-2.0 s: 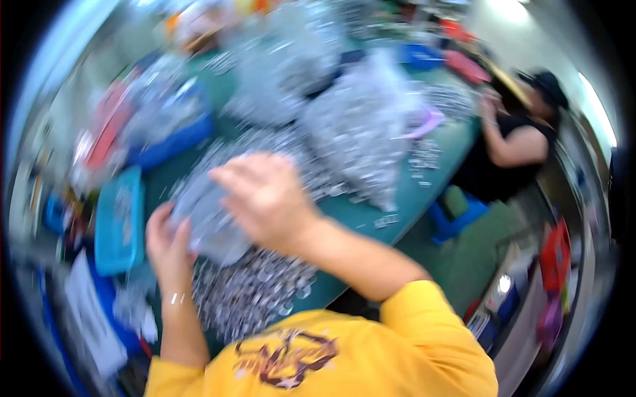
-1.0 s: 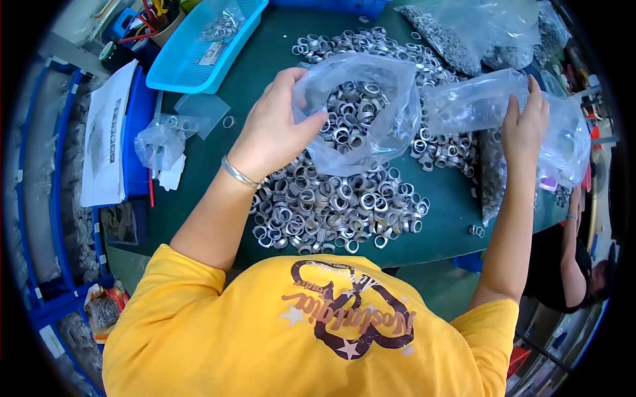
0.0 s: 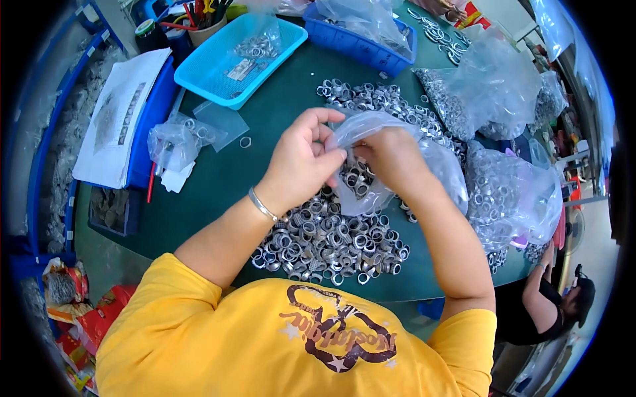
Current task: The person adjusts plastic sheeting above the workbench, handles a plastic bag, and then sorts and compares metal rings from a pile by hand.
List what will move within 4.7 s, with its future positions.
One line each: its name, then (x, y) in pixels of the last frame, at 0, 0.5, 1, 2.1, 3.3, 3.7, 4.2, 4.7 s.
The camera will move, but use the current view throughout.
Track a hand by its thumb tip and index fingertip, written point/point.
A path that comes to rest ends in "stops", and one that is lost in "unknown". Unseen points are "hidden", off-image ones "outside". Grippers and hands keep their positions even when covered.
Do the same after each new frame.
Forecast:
clear plastic bag partly filled with rings: (362, 167) (368, 162) (365, 157) (347, 54) stops
empty clear plastic bag: (447, 177) (447, 177) (447, 177) (447, 177) (409, 223) (420, 232) (427, 240) (431, 227)
left hand: (344, 156)/(342, 120) (342, 147)/(339, 116) (326, 200)/(328, 111) (343, 35)/(337, 35) (376, 172)/(378, 172) (376, 189)/(375, 162) (377, 186)/(373, 180) (387, 216)/(386, 205)
right hand: (357, 153)/(357, 146) (381, 151)/(380, 145) (418, 167)/(413, 144) (438, 270)/(447, 259) (461, 247)/(460, 247) (443, 254)/(433, 251) (431, 257)/(422, 248) (460, 259)/(451, 248)

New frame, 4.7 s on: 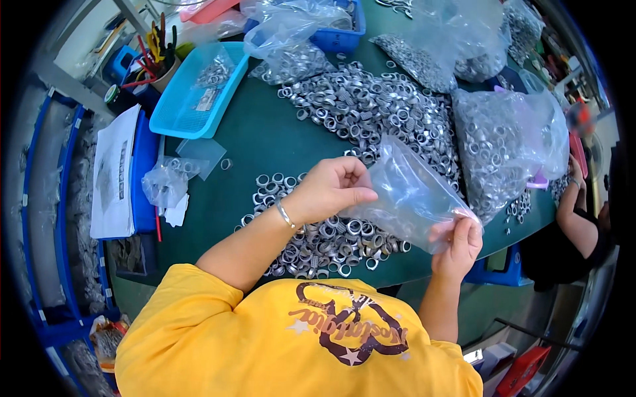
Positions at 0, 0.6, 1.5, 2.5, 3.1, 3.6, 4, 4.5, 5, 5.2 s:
empty clear plastic bag: (412, 197) (414, 191) (429, 211) (252, 90) (239, 129) (247, 128) stops
studded silver ring: hidden hidden hidden hidden hidden hidden hidden hidden (394, 179) (378, 192)
left hand: (372, 196)/(368, 185) (392, 226)/(391, 221) (380, 194)/(374, 168) (213, 123)/(217, 121) (227, 158)/(231, 148) (211, 161)/(229, 156) (248, 181)/(248, 173) (395, 185)/(409, 184) (390, 177)/(397, 172) (375, 187)/(381, 181)
right hand: (468, 221)/(455, 211) (443, 219)/(448, 207) (495, 203)/(488, 204) (482, 172)/(471, 177) (457, 189)/(449, 192) (450, 216)/(450, 211) (426, 196)/(420, 189) (419, 201)/(422, 194) (423, 194)/(421, 187) (422, 186)/(422, 179)

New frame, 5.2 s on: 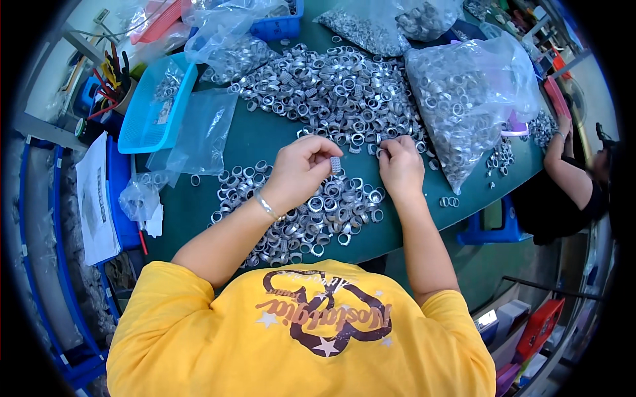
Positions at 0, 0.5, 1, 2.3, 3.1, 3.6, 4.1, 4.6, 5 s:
studded silver ring: (336, 165) (341, 189) (352, 204) (335, 190) hidden hidden hidden hidden hidden
studded silver ring: (380, 152) (371, 184) (365, 205) (359, 194) hidden hidden hidden hidden hidden
studded silver ring: hidden hidden hidden hidden hidden (298, 136) (324, 161) (325, 164) hidden
studded silver ring: hidden hidden hidden hidden hidden (366, 147) (368, 164) (363, 173) hidden
left hand: (331, 160)/(336, 153) (335, 183)/(338, 177) (348, 200)/(351, 192) (330, 186)/(333, 179) (301, 155)/(303, 149) (296, 134)/(290, 130) (319, 157)/(319, 137) (317, 161)/(320, 153) (315, 176)/(321, 173)
right hand: (386, 152)/(385, 145) (372, 180)/(371, 171) (363, 203)/(357, 196) (360, 191)/(359, 182) (369, 160)/(365, 156) (373, 147)/(373, 145) (365, 161)/(363, 156) (365, 168)/(363, 162) (367, 167)/(363, 162)

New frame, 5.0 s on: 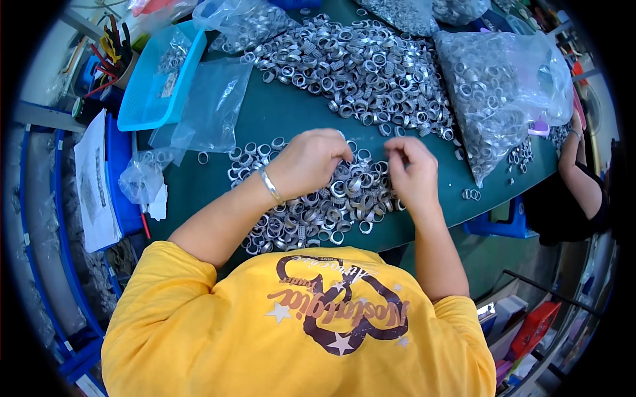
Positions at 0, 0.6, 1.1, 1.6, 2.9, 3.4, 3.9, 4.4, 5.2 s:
studded silver ring: hidden hidden (369, 135) (356, 159) hidden hidden hidden hidden hidden
studded silver ring: hidden (393, 132) (403, 147) hidden hidden hidden hidden hidden hidden
studded silver ring: hidden hidden hidden hidden hidden hidden (328, 110) (353, 144) hidden
studded silver ring: hidden hidden hidden hidden hidden hidden (392, 135) (373, 150) hidden
left hand: (339, 157)/(346, 155) (365, 123)/(365, 117) (364, 135)/(371, 123) (346, 150)/(355, 146) (359, 141)/(362, 142) (333, 172)/(341, 169) (327, 107)/(325, 97) (353, 140)/(352, 141) (342, 116)/(336, 110)
right hand: (395, 152)/(391, 146) (400, 130)/(399, 125) (402, 142)/(398, 136) (396, 152)/(390, 145) (385, 156)/(383, 149) (387, 160)/(380, 154) (400, 134)/(394, 125) (372, 150)/(372, 139) (410, 135)/(411, 126)

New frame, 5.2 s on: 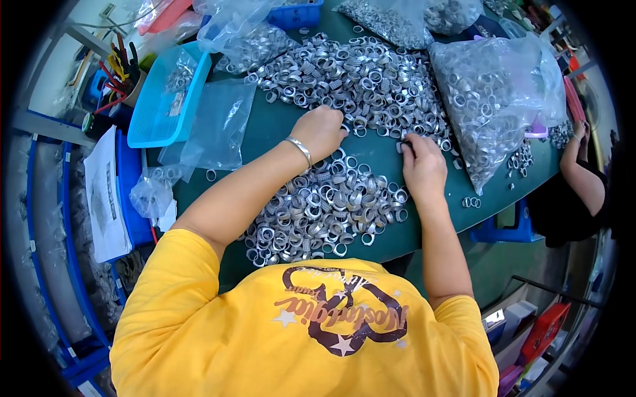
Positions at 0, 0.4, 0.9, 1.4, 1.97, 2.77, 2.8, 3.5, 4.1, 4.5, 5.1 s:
studded silver ring: hidden (343, 127) (361, 148) (370, 164) (362, 156) hidden hidden hidden hidden hidden hidden
studded silver ring: (401, 147) (402, 148) (395, 163) (388, 171) hidden hidden hidden hidden hidden hidden hidden
studded silver ring: hidden hidden hidden hidden hidden hidden hidden hidden (347, 130) (357, 156) (344, 153)
studded silver ring: hidden hidden hidden hidden hidden hidden hidden hidden (365, 135) (367, 158) hidden
left hand: (344, 132)/(338, 126) (343, 135)/(342, 126) (354, 144)/(357, 141) (369, 159)/(370, 155) (356, 153)/(363, 148) (251, 30)/(239, 24) (253, 31)/(242, 27) (338, 120)/(337, 114) (339, 128)/(339, 123) (350, 152)/(353, 142) (335, 151)/(340, 147)
right hand: (409, 148)/(409, 139) (408, 151)/(406, 141) (397, 162)/(397, 153) (386, 168)/(386, 160) (381, 161)/(375, 157) (393, 157)/(388, 151) (392, 157)/(388, 151) (364, 129)/(376, 134) (368, 138)/(367, 130) (365, 154)/(362, 146) (370, 155)/(365, 152)

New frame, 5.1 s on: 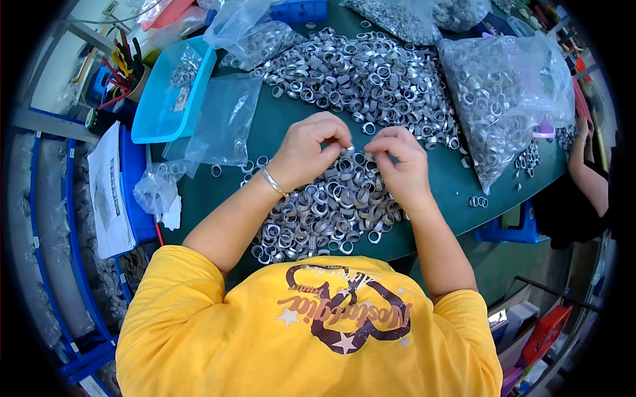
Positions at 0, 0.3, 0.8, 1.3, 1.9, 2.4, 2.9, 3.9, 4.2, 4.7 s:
studded silver ring: hidden hidden (370, 138) (373, 152) hidden hidden hidden hidden hidden hidden
left hand: (341, 147)/(346, 143) (334, 147)/(339, 143) (351, 119)/(355, 113) (362, 140)/(364, 140) (335, 155)/(341, 153) (351, 107)/(346, 103) (356, 122)/(358, 120) (359, 120)/(353, 117) (358, 119)/(352, 117) (363, 120)/(362, 114)
right hand: (376, 152)/(371, 148) (378, 140)/(375, 139) (377, 137)/(377, 133) (376, 146)/(371, 141) (379, 136)/(375, 130) (386, 119)/(391, 115) (383, 129)/(380, 123) (380, 122)/(391, 121) (379, 119)/(390, 119) (393, 113)/(394, 112)

